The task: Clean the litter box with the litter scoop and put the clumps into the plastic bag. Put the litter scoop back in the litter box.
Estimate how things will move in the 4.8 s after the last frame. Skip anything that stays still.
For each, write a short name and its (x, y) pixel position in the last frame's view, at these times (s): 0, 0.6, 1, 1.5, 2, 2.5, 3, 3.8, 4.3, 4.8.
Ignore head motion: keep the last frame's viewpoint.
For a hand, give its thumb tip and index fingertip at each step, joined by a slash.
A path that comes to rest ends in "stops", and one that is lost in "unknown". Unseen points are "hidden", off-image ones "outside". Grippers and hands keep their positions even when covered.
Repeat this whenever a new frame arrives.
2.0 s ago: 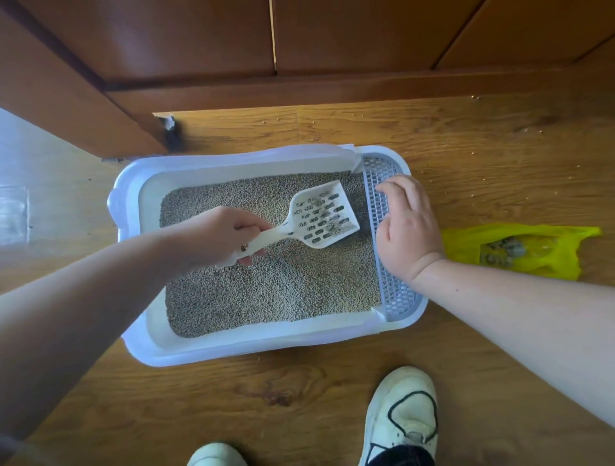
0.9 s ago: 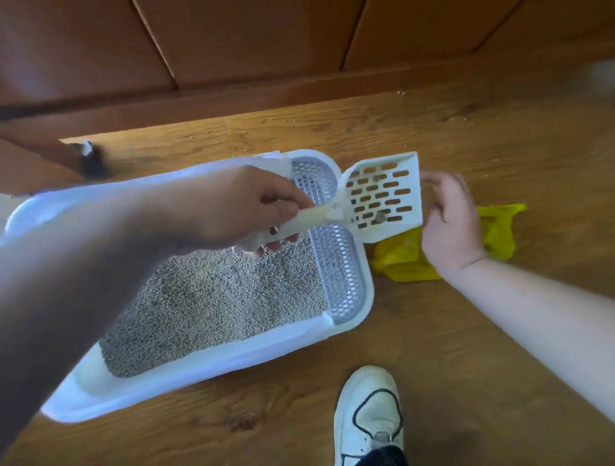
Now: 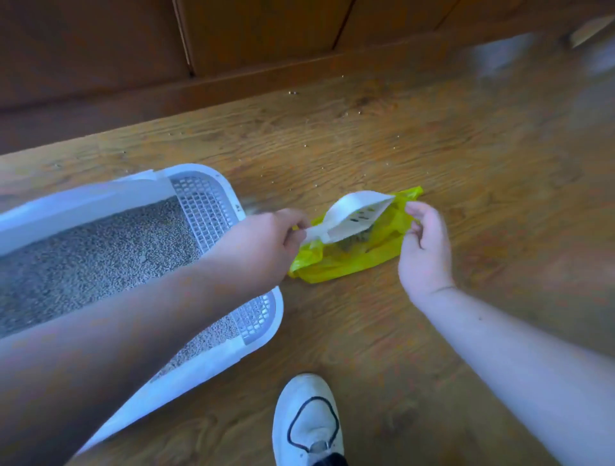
white slotted litter scoop: (338, 223) (20, 304) (103, 289) (79, 323) (13, 328) (82, 337) (101, 301) (118, 294) (116, 305) (116, 305)
left hand: (299, 229)/(306, 232) outside (38, 316)/(67, 269) (30, 345)/(39, 337) outside (37, 357)/(62, 331) (50, 335)/(54, 308) (85, 311)/(77, 285) (123, 213)/(144, 195) (208, 229)/(229, 217)
right hand: (411, 233)/(405, 206) (193, 224)/(178, 191) (196, 237)/(182, 197) (196, 240)/(183, 199) (195, 240)/(183, 198) (197, 240)/(186, 199) (194, 239)/(182, 198) (193, 240)/(183, 199) (233, 234)/(207, 210) (364, 218)/(322, 212)

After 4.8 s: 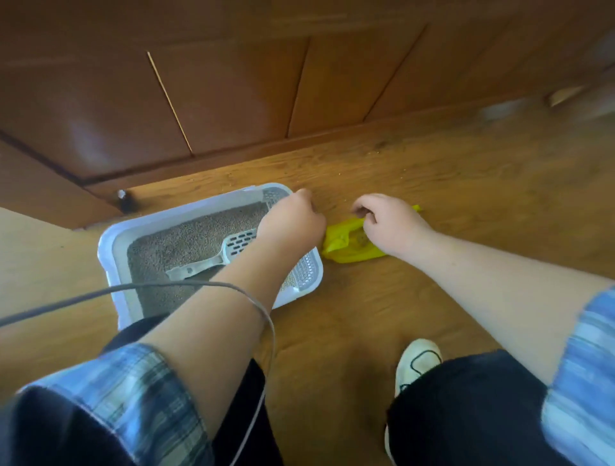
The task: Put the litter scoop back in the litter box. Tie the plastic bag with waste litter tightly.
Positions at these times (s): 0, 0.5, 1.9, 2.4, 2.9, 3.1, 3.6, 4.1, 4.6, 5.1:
yellow plastic bag: (356, 240) (382, 235) (392, 212) (321, 201) (276, 233) (279, 236) (280, 226) (284, 220) (282, 213) (315, 238)
left hand: (307, 212)/(312, 209) (344, 249)/(354, 239) (344, 201)/(355, 191) (248, 213)/(241, 185) (192, 209)/(196, 203) (182, 211)/(180, 218) (212, 207)/(212, 204) (189, 265)/(203, 278) (265, 172)/(273, 153) (308, 199)/(326, 195)
right hand: (371, 214)/(351, 211) (432, 227)/(421, 227) (435, 193)/(441, 199) (393, 148)/(396, 164) (346, 155)/(327, 166) (328, 172)/(333, 192) (322, 169)/(324, 181) (365, 121)/(359, 142) (316, 222)/(297, 224) (328, 156)/(321, 172)

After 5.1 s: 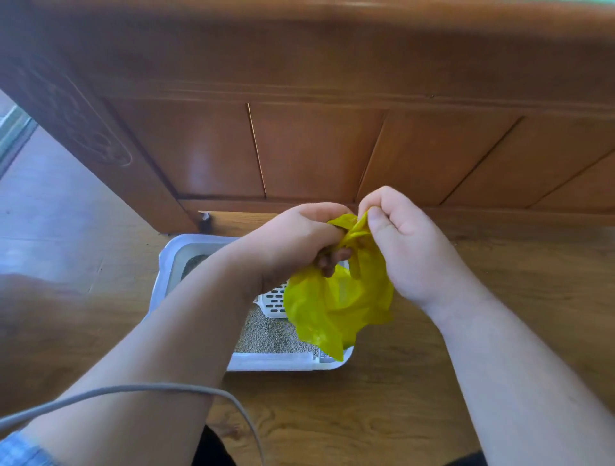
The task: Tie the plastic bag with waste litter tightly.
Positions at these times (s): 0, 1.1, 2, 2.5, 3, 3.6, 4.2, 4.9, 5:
yellow plastic bag: (336, 293) (321, 300) (324, 262) (322, 234) (298, 257) (305, 244) (315, 268) (363, 259) (372, 256)
left hand: (336, 246)/(354, 245) (310, 261)/(329, 273) (311, 233)/(323, 237) (292, 197)/(291, 196) (234, 209)/(225, 205) (282, 210)/(285, 213) (330, 220)/(318, 224) (282, 292)/(291, 281) (270, 308)/(280, 286)
right hand: (370, 209)/(358, 222) (343, 261)/(320, 229) (340, 219)/(339, 223) (367, 200)/(384, 216) (373, 227)/(390, 239) (353, 232)/(356, 244) (320, 239)/(337, 231) (366, 230)/(362, 230) (382, 215)/(381, 216)

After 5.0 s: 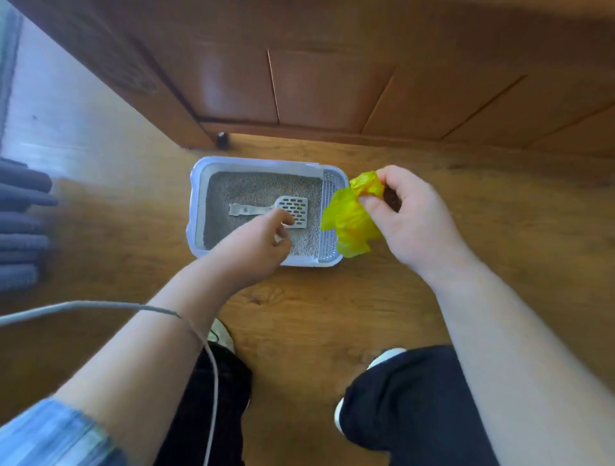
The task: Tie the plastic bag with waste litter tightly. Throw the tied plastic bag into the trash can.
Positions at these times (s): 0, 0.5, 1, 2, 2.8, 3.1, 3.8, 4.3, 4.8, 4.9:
yellow plastic bag: (353, 217) hidden hidden hidden hidden hidden hidden outside outside outside

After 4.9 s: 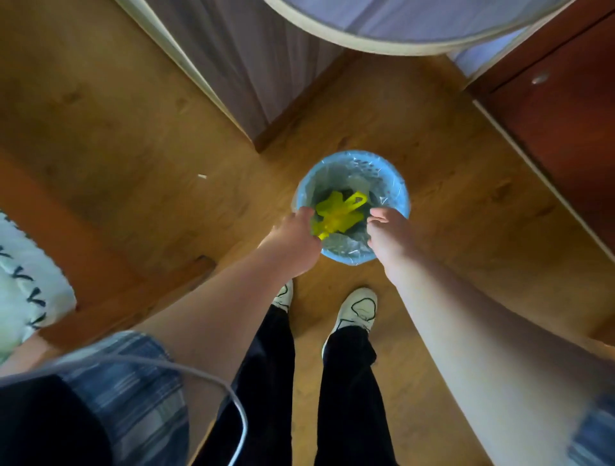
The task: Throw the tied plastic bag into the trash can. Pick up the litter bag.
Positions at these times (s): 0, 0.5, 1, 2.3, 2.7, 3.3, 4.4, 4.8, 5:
left hand: (310, 236)/(311, 207) (76, 266)/(121, 93) unknown

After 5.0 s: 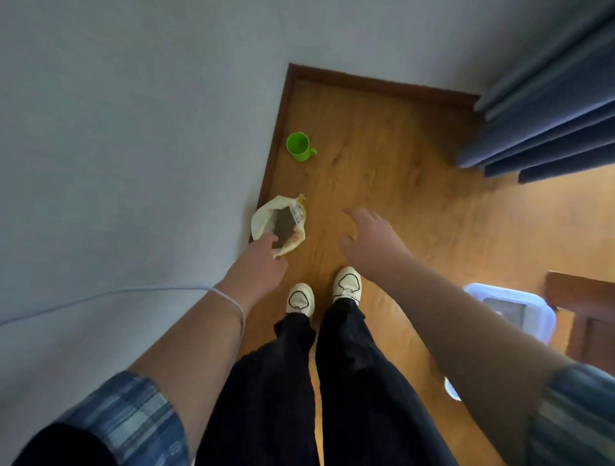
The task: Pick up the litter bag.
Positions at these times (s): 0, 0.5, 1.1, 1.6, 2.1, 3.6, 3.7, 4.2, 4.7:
cream bag of cat litter: (280, 224) (280, 224) (283, 220) (360, 146) hidden outside outside outside outside
left hand: (280, 255)/(277, 233) (270, 254)/(261, 259) (253, 236)/(255, 239) (249, 109)/(249, 126) unknown
right hand: (346, 233)/(345, 207) (291, 213)/(296, 194) (304, 197)/(301, 195) (489, 106)/(481, 102) unknown

